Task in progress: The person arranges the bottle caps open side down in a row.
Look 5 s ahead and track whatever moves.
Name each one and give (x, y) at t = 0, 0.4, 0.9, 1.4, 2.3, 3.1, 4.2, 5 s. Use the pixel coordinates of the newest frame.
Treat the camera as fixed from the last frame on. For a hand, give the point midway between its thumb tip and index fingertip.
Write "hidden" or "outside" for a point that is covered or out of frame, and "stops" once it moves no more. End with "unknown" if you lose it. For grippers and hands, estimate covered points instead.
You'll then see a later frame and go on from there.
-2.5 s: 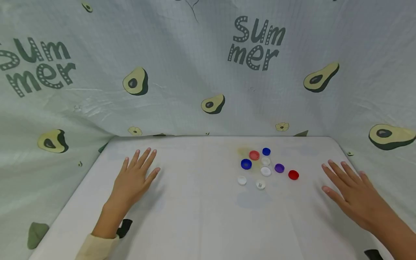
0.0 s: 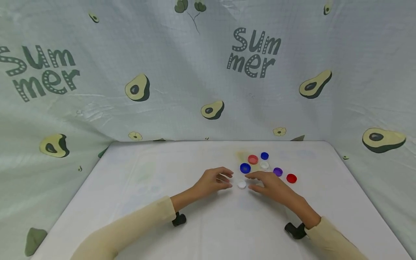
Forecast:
white bottle cap with green print: (242, 185) (242, 185) (242, 184) (242, 183) (240, 178) (231, 167) (223, 162) (201, 164)
left hand: (230, 180) (234, 182) (236, 184) (238, 185) (236, 178) (225, 168) (218, 165) (197, 165)
right hand: (245, 182) (244, 184) (241, 185) (241, 186) (239, 180) (232, 170) (221, 165) (200, 165)

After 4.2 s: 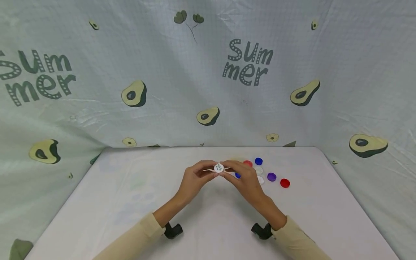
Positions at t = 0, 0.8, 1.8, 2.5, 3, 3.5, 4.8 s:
white bottle cap with green print: (219, 168) (198, 169) (178, 159) (172, 156) (169, 159) (170, 163) (170, 165)
left hand: (215, 170) (193, 170) (175, 160) (169, 156) (166, 159) (166, 164) (169, 165)
right hand: (218, 171) (196, 170) (177, 160) (171, 157) (168, 160) (169, 165) (184, 166)

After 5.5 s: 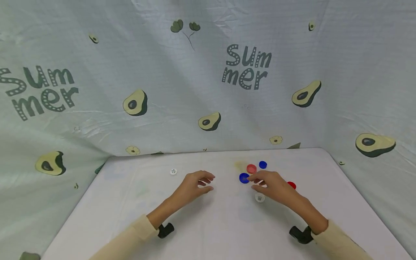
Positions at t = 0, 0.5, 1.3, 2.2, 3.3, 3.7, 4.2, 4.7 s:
white bottle cap with small mark: (260, 198) (260, 198) (260, 198) (260, 197) (245, 193) (232, 186) (217, 178) (216, 174)
left hand: (211, 183) (234, 191) (252, 195) (255, 197) (240, 193) (228, 186) (213, 178) (208, 174)
right hand: (247, 184) (263, 196) (261, 198) (260, 200) (245, 194) (232, 189) (217, 180) (214, 176)

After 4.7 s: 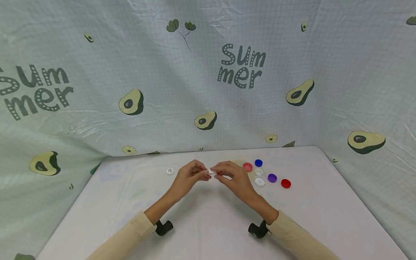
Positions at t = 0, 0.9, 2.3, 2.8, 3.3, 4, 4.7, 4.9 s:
white bottle cap with small mark: (212, 172) (208, 167) (189, 163) (184, 165) (180, 165) (178, 168) stops
left hand: (205, 172) (204, 169) (185, 164) (180, 166) (176, 166) stops
right hand: (210, 174) (206, 169) (187, 164) (182, 166) (178, 166) (177, 169) (178, 170) (184, 170)

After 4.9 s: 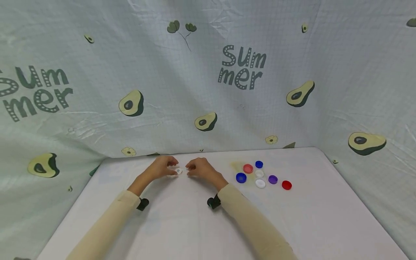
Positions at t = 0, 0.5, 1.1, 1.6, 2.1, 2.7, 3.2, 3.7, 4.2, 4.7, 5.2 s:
large blue bottle cap: (241, 178) (241, 178) (241, 178) (241, 178) (241, 178) (242, 178) (242, 175) (241, 167) (237, 169) (233, 173) (230, 171)
left hand: (175, 169) (192, 170) (216, 175) (229, 177) (234, 176) (236, 179) (237, 176) (236, 167) (232, 169) (228, 172) (224, 171)
right hand: (184, 171) (215, 173) (245, 178) (243, 178) (242, 178) (242, 179) (242, 176) (240, 167) (237, 170) (232, 174) (230, 170)

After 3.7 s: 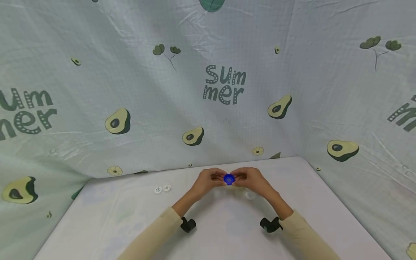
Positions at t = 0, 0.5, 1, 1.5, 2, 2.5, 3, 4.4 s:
large blue bottle cap: (229, 179) (225, 182) (222, 186) (218, 184) (218, 182) (214, 181) (212, 177) (192, 178)
left hand: (225, 179) (220, 182) (217, 186) (213, 185) (212, 181) (206, 179) (206, 180) (187, 180)
right hand: (229, 180) (225, 183) (221, 187) (219, 183) (217, 186) (212, 182) (210, 179) (191, 181)

